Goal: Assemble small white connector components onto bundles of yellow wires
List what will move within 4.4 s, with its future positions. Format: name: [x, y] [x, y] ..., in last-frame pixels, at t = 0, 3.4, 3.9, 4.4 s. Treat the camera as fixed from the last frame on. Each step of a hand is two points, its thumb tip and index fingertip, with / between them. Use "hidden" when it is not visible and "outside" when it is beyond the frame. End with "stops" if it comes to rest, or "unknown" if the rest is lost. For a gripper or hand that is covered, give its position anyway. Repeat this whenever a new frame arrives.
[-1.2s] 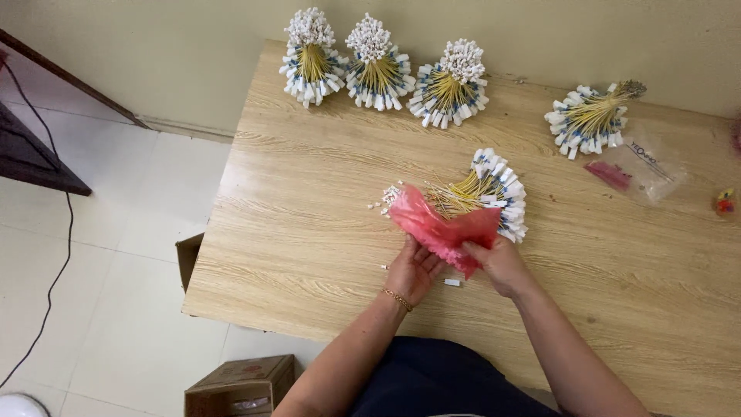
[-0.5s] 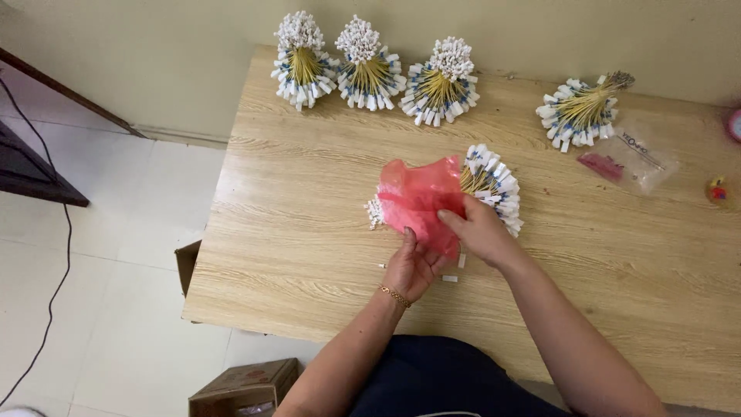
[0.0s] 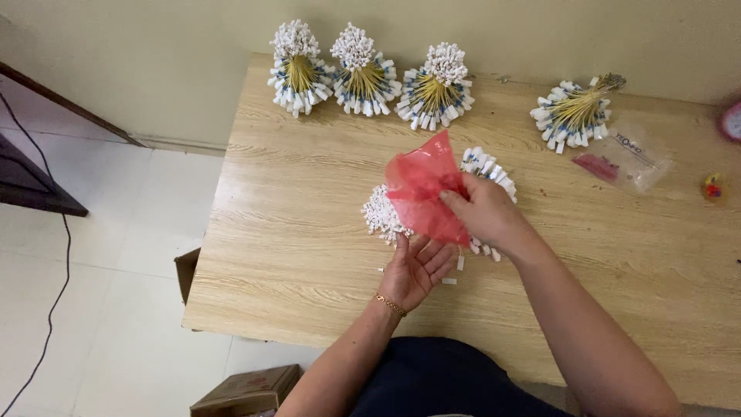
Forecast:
red plastic bag: [426, 191] hidden [120, 358] [216, 264]
right hand: [444, 195]/[446, 190] [606, 414]/outside [598, 334]/[585, 345] [481, 297]/[478, 288]

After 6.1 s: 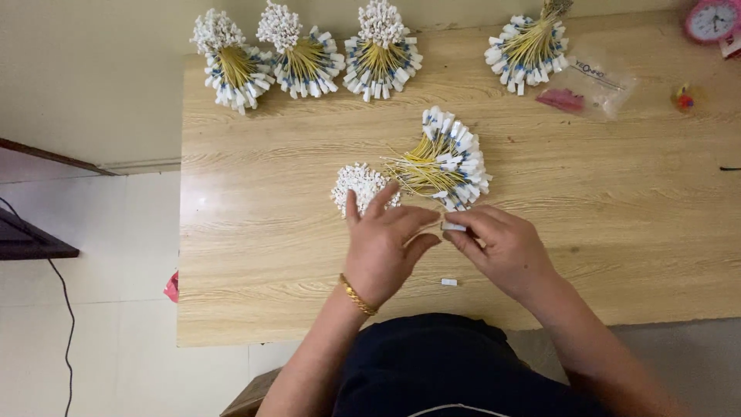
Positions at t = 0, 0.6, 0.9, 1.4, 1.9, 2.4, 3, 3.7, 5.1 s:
yellow wire with white plug: [441, 224] [435, 239] [436, 243] [420, 243] [417, 239] [417, 240] [426, 249] [426, 258] [419, 244]
left hand: [436, 235]/[433, 215] [416, 244]/[418, 245] [395, 248]/[400, 249] [412, 247]/[415, 248] [406, 239]/[408, 232] [405, 237]/[408, 233] [401, 248]/[405, 254] [391, 250]/[393, 246] [403, 246]/[405, 239]
right hand: [451, 231]/[447, 214] [471, 220]/[466, 229] [482, 215]/[478, 212] [421, 245]/[420, 244] [424, 234]/[423, 238] [420, 235]/[420, 242] [411, 251]/[413, 251] [415, 250]/[417, 255] [408, 238]/[412, 246]

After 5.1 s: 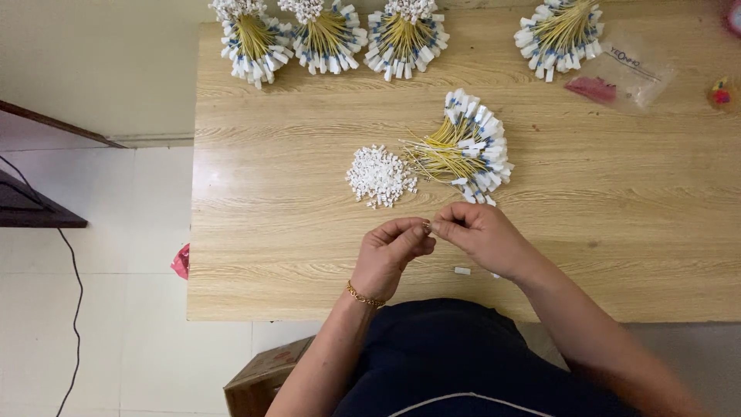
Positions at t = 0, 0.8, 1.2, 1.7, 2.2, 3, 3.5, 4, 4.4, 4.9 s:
yellow wire with white plug: [440, 231] [438, 229] [436, 227] [437, 227] [435, 228] [434, 231] [431, 233] [422, 237] [429, 249] [436, 248]
left hand: [423, 232]/[425, 225] [416, 225]/[423, 226] [416, 224]/[421, 226] [414, 228]/[416, 223] [413, 231]/[416, 220] [418, 233]/[420, 224] [418, 232]/[421, 226] [414, 237]/[417, 231] [392, 248]/[395, 242] [444, 209]/[442, 189]
right hand: [431, 224]/[434, 232] [435, 225]/[438, 233] [436, 226]/[435, 229] [437, 224]/[438, 229] [435, 226]/[442, 235] [434, 228]/[439, 234] [432, 230]/[437, 234] [424, 234]/[432, 236] [452, 190]/[455, 180] [447, 210]/[444, 200]

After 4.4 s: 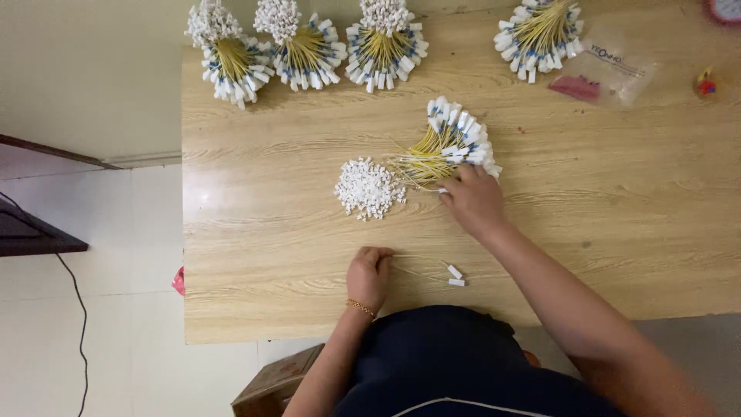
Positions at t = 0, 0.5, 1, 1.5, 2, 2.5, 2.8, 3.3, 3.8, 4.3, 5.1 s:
yellow wire with white plug: hidden [432, 214] [443, 234] [426, 243] [424, 237] stops
left hand: [387, 259]/[390, 253] [433, 221]/[428, 202] [406, 238]/[405, 240] [420, 245]/[422, 244] [409, 236]/[415, 236] [412, 232]/[414, 230] [407, 232]/[414, 227] [412, 232]/[416, 228] [407, 231]/[413, 233] stops
right hand: [442, 197]/[444, 187] [435, 221]/[433, 211] [486, 234]/[478, 231] [426, 243]/[429, 246] [433, 235]/[434, 239] [430, 239]/[433, 238] [430, 232]/[432, 240] [431, 233]/[434, 242] [426, 236]/[427, 238] [426, 232]/[425, 235] [424, 234]/[422, 232]

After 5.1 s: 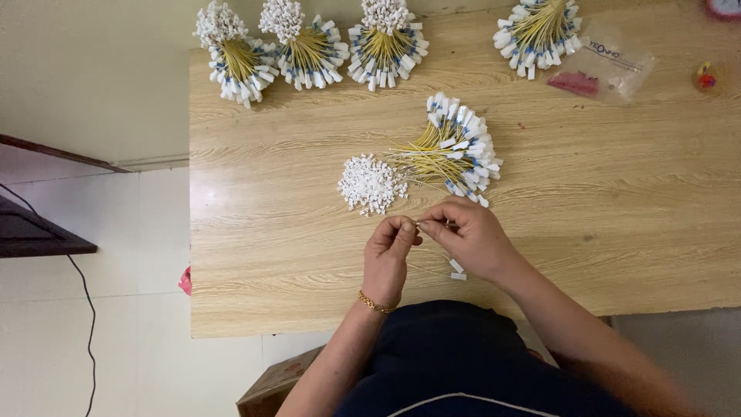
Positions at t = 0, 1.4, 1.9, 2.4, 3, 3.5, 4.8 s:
yellow wire with white plug: [421, 224] [420, 233] [420, 235] [436, 234] [429, 235] [424, 239] [443, 233]
left hand: [408, 222]/[413, 226] [409, 230]/[412, 230] [408, 233]/[412, 236] [413, 236]/[416, 226] [413, 234]/[418, 232] [414, 237]/[417, 241] [364, 212]/[361, 209]
right hand: [423, 224]/[422, 222] [424, 231]/[425, 237] [422, 232]/[425, 233] [427, 227]/[428, 233] [426, 231]/[428, 238] [424, 237]/[429, 245] [438, 229]/[441, 236]

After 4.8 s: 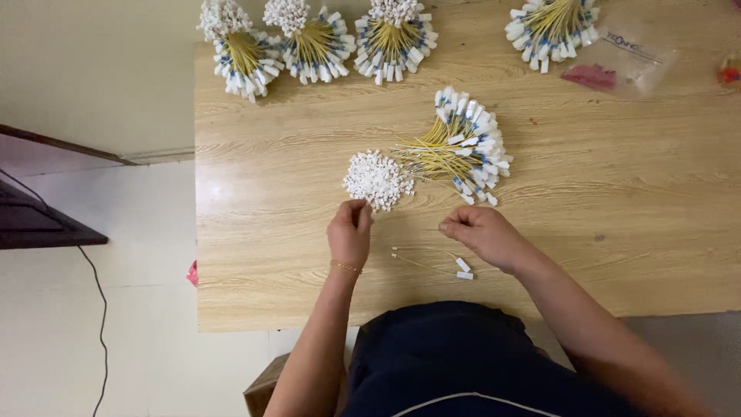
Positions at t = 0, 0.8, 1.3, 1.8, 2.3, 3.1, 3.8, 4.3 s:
yellow wire with white plug: [449, 231] [433, 230] [433, 231] [432, 233] [432, 232] [430, 234] stops
small white connector: [367, 204] [419, 232] [420, 232] [418, 232] [419, 233] [421, 235] [422, 238] hidden
left hand: [368, 207]/[366, 204] [418, 237]/[417, 229] [416, 236]/[416, 229] [415, 237]/[413, 230] [415, 238]/[415, 231] [418, 241]/[418, 233] [420, 240]/[420, 233] [413, 244]/[416, 240]
right hand: [444, 226]/[447, 233] [427, 231]/[436, 239] [431, 231]/[437, 236] [429, 232]/[435, 241] [429, 231]/[435, 239] [432, 235]/[437, 237] [429, 237]/[432, 240] [440, 225]/[441, 226]

